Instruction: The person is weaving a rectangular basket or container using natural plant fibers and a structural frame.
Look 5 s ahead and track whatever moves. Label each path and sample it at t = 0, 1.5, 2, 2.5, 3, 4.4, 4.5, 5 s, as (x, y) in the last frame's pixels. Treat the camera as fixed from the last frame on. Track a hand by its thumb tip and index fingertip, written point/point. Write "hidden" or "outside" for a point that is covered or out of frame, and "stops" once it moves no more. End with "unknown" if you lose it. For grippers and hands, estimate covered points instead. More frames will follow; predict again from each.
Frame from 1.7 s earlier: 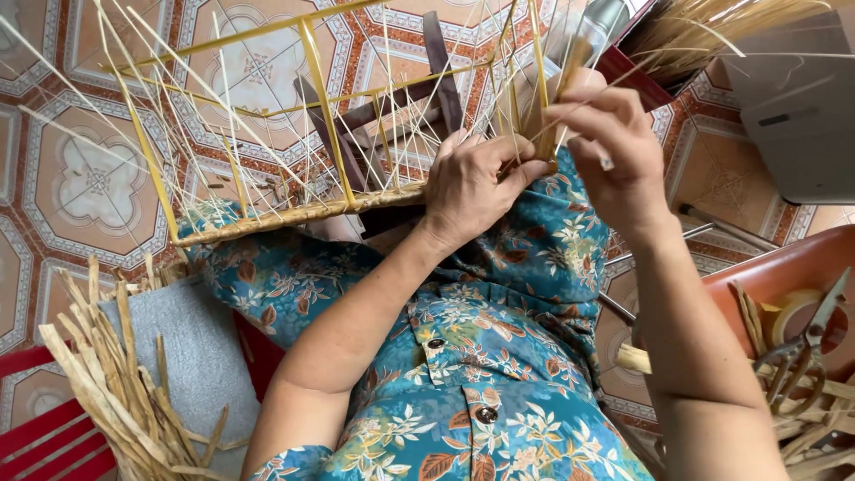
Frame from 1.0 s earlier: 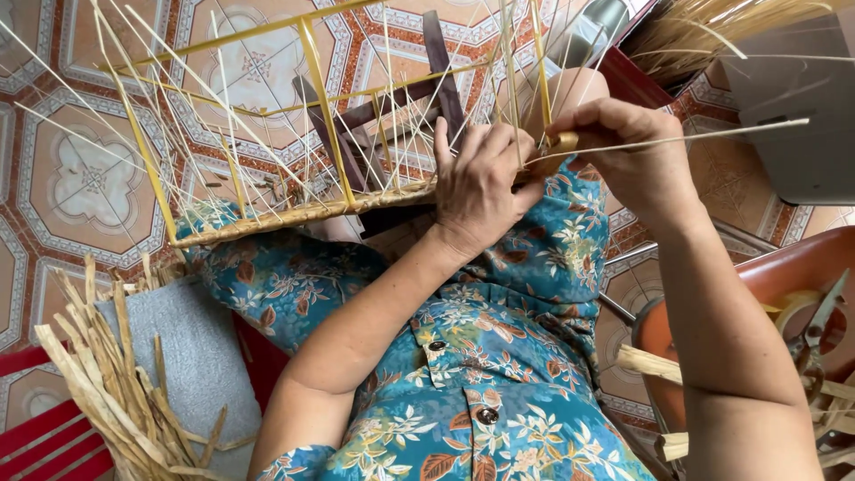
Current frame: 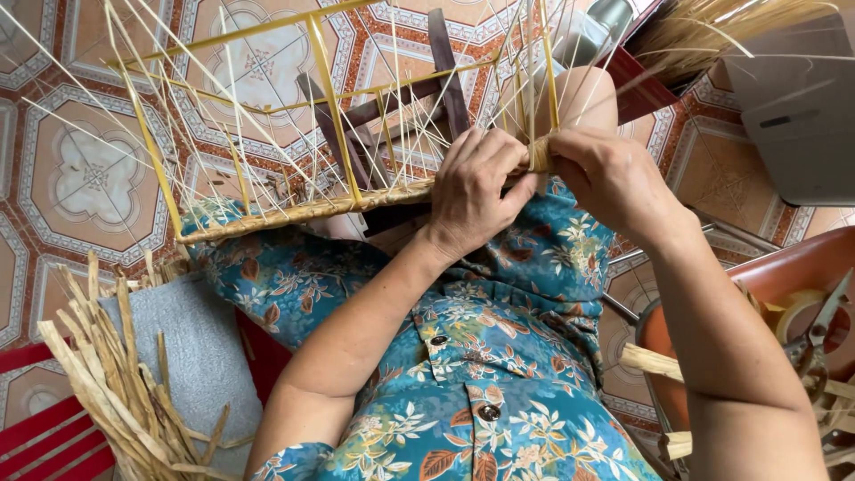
left hand: (534, 179)/(520, 164) (545, 157)/(525, 143) (550, 169)/(544, 155) (540, 175)/(544, 158) (538, 178)/(537, 161) (538, 180)/(530, 166) stops
right hand: (556, 161)/(550, 150) (557, 150)/(559, 140) (564, 143)/(559, 114) (585, 171)/(621, 161) (594, 161)/(623, 142) (556, 210)/(558, 197) (556, 211)/(558, 198) (559, 196)/(565, 190)

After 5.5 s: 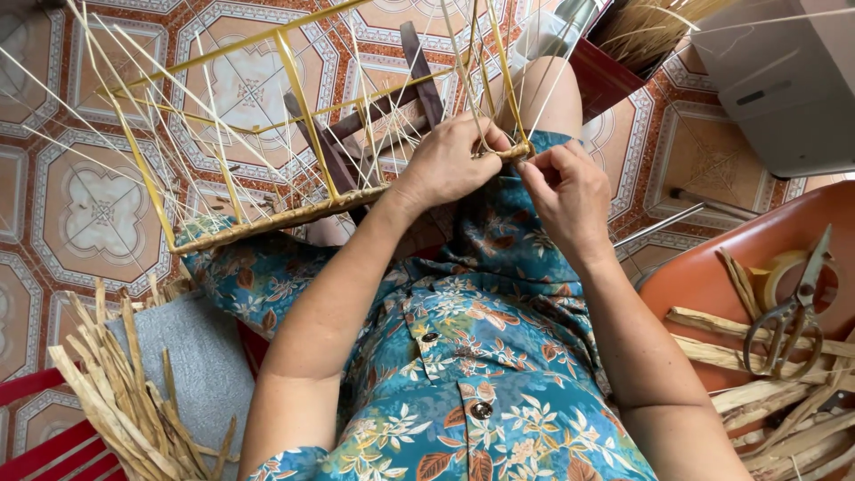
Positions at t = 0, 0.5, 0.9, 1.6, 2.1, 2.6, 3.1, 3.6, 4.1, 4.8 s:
woven basket with yellow frame: (323, 127) (324, 125) (326, 124) (323, 120) (320, 122) (318, 125) (317, 129) (308, 153) (323, 137) (331, 126)
left hand: (495, 155)/(494, 146) (489, 142)/(512, 143) (496, 151)/(501, 143) (479, 143)/(487, 130) (469, 140)/(467, 140) (429, 182)/(404, 151) (436, 171)/(423, 165) (383, 201)/(355, 169) (355, 204)/(322, 165) (352, 178)/(345, 178)
right hand: (522, 165)/(537, 170) (517, 161)/(529, 166) (519, 161)/(534, 161) (524, 154)/(534, 135) (525, 156)/(538, 134) (481, 164)/(478, 134) (473, 164)/(472, 145) (472, 182)/(468, 152) (388, 195)/(376, 162) (365, 180)/(374, 166)

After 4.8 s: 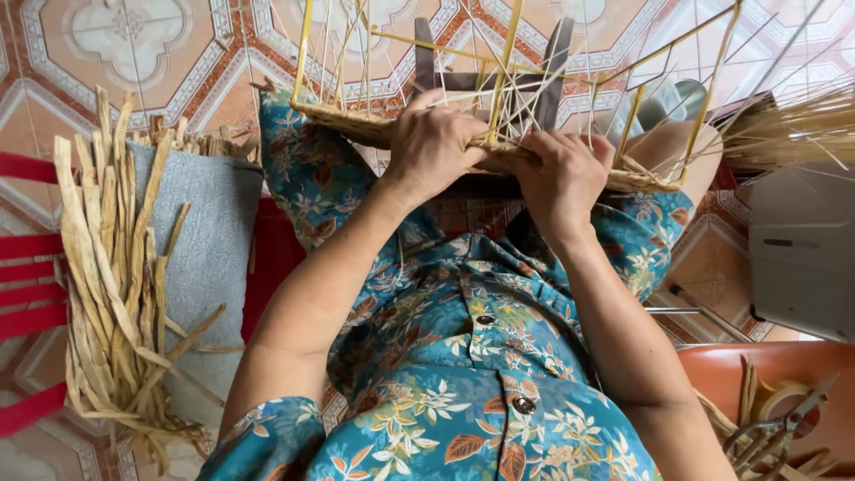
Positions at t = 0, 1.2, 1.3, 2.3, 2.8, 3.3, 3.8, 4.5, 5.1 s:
woven basket with yellow frame: (501, 91) (498, 98) (502, 97) (507, 86) (490, 93) (485, 91) (479, 94) (478, 75) (485, 67)
metal scissors: (782, 428) (782, 428) (782, 428) (780, 426) (758, 434) (756, 443) (775, 401) (597, 166) (662, 193)
left hand: (482, 147)/(478, 145) (462, 37)/(452, 40) (467, 29)/(464, 26) outside (470, 22)/outside (579, 65)/(572, 52) (577, 56)/(568, 63) (553, 70)/(543, 72) (496, 47)/(500, 10)
right hand: (505, 156)/(523, 149) (772, 213)/(787, 194) (708, 206)/(724, 183) (701, 438)/(736, 441) (703, 453)/(724, 471) (714, 469)/(732, 472) (754, 440)/(791, 401) (612, 194)/(573, 177) (669, 223)/(642, 202)

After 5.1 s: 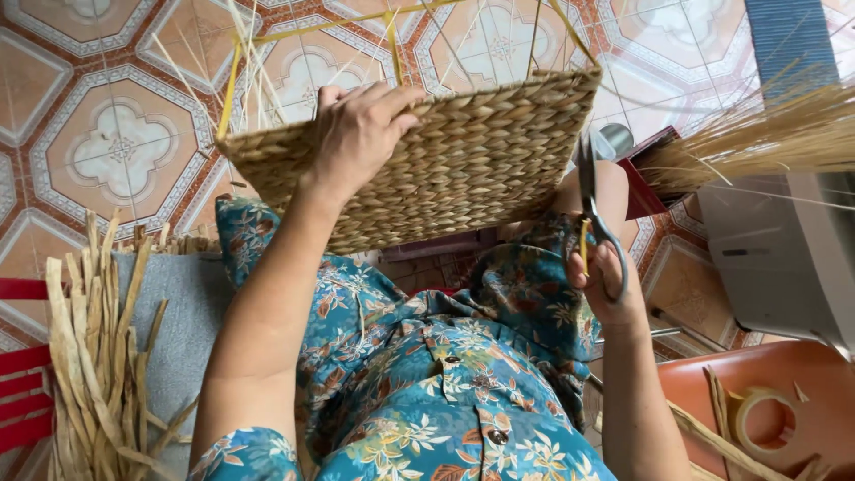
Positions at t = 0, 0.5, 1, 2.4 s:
woven basket with yellow frame: (414, 138) (434, 187) (431, 197) (431, 201)
metal scissors: (592, 220) (613, 260) (687, 332) (636, 274)
left hand: (420, 121)/(417, 92) (432, 251)/(446, 240) (428, 266)/(445, 248) (427, 272)/(446, 253)
right hand: (605, 246)/(582, 230) (609, 253)/(611, 228) (709, 366)/(694, 315) (655, 292)/(643, 263)

